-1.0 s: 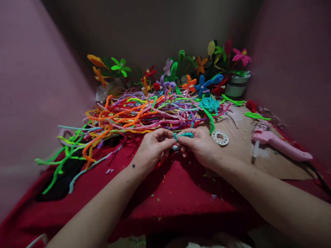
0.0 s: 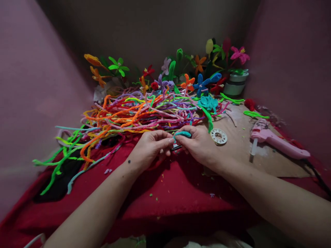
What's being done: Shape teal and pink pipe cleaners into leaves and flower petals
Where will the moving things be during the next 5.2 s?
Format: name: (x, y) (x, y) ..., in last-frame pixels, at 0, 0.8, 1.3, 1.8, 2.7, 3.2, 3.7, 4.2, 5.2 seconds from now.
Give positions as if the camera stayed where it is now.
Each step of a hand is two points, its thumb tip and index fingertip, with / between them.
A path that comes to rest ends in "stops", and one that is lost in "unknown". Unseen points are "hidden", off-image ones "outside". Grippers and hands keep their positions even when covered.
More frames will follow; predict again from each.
small teal pipe cleaner petal: (182, 134) (181, 132) (178, 138) (182, 136) (203, 88) (209, 95) hidden hidden hidden
left hand: (175, 138)/(173, 141) (171, 136)/(170, 137) (171, 139)/(174, 148) (169, 147)/(170, 152) (204, 99)/(200, 102) (209, 100)/(206, 98) (187, 90)/(190, 89) (148, 110)/(150, 109) (135, 102)/(132, 106)
right hand: (177, 137)/(178, 143) (178, 135)/(180, 140) (177, 139)/(172, 142) (178, 141)/(181, 146) (173, 146)/(168, 151) (175, 146)/(166, 148) (172, 147)/(168, 151) (169, 147)/(170, 154) (166, 150)/(168, 160)

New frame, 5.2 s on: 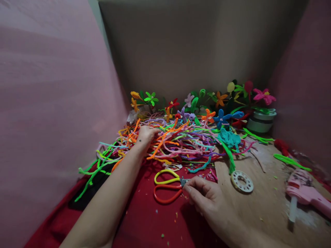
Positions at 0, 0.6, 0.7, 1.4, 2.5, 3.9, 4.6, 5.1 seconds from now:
long teal pipe cleaner: hidden (149, 126) (149, 129) (172, 141) (222, 155) (200, 209) (179, 204) (174, 194)
left hand: (161, 129)/(159, 132) (152, 125)/(149, 126) (150, 124)/(147, 125) (177, 157)/(173, 160) (189, 169)/(186, 175) (217, 177)/(213, 181) (207, 175)/(208, 180) (209, 179)/(211, 187)
right hand: (186, 187)/(187, 198) (159, 137)/(153, 133) (158, 143)/(155, 142) (167, 133)/(160, 136) (241, 125)/(243, 130) (214, 154)/(206, 148) (215, 161)/(216, 162) (218, 163)/(220, 169)

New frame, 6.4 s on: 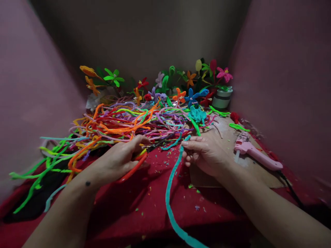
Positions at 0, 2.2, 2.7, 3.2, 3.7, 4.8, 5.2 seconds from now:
long teal pipe cleaner: (169, 193) (211, 189) (210, 169) (214, 169) (215, 174) (201, 168) (169, 164)
scissors with red and yellow handles: (140, 158) (151, 157) (156, 157) (157, 155) (157, 155) (148, 161) (143, 164)
left hand: (147, 159)/(153, 145) (146, 159)/(157, 152) (145, 159)/(160, 151) (147, 158)/(160, 148) (148, 159)/(160, 148) (145, 161)/(149, 160) (168, 163)/(175, 145)
right hand: (182, 143)/(188, 148) (184, 150)/(184, 152) (182, 151)/(189, 155) (184, 148)/(188, 151) (183, 148)/(188, 151) (189, 136)/(192, 135) (182, 131)/(188, 134)

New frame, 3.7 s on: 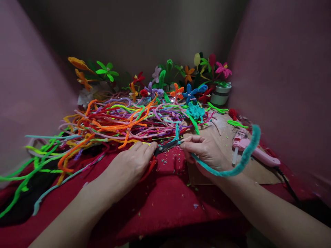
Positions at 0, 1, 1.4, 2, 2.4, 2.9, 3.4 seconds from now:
long teal pipe cleaner: (215, 172) (200, 166) (166, 163) (154, 135) (156, 137) (151, 145) (152, 149)
scissors with red and yellow handles: (154, 154) (145, 160) (139, 164) stops
left hand: (145, 158)/(157, 146) (142, 159)/(146, 158) (165, 161)/(173, 143) (131, 125)/(135, 127) (134, 129)/(135, 128) (143, 136)/(145, 132) (145, 138)/(145, 137)
right hand: (181, 146)/(187, 149) (188, 133)/(191, 132) (180, 129)/(186, 131) unknown

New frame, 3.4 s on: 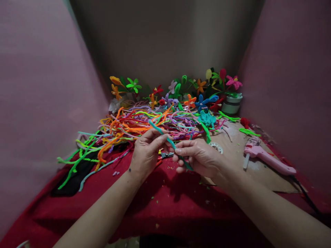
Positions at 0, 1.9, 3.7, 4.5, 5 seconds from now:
long teal pipe cleaner: (172, 144) (192, 140) (191, 128) (156, 130) (171, 130)
right hand: (175, 152)/(175, 151) (193, 144)/(193, 146) (194, 135)/(194, 141) (169, 150)/(163, 146) (188, 122)/(188, 121)

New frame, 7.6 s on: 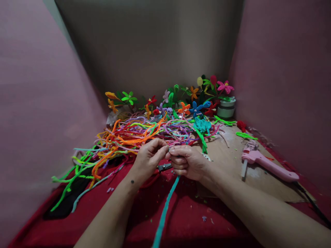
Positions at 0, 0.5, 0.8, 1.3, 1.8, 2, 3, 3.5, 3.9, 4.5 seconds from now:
long teal pipe cleaner: (169, 198) (170, 167) (180, 151) (193, 166) (198, 184) (200, 182) (199, 179) (200, 175) (203, 173) (199, 168)
left hand: (169, 148)/(169, 150) (159, 143)/(158, 138) (167, 151)/(170, 146) (167, 146)/(170, 147) (164, 143)/(162, 145) (162, 143)/(161, 149) (162, 146)/(163, 148) (154, 152)/(159, 152) (158, 152)/(155, 158) (163, 144)/(165, 147)
right hand: (170, 151)/(169, 156) (184, 133)/(183, 135) (196, 126)/(195, 128) (170, 151)/(167, 152) (169, 150)/(173, 155) (169, 151)/(174, 154) (172, 150)/(177, 151) (172, 152)/(177, 153) (171, 158)/(177, 158) (170, 154)/(171, 155)

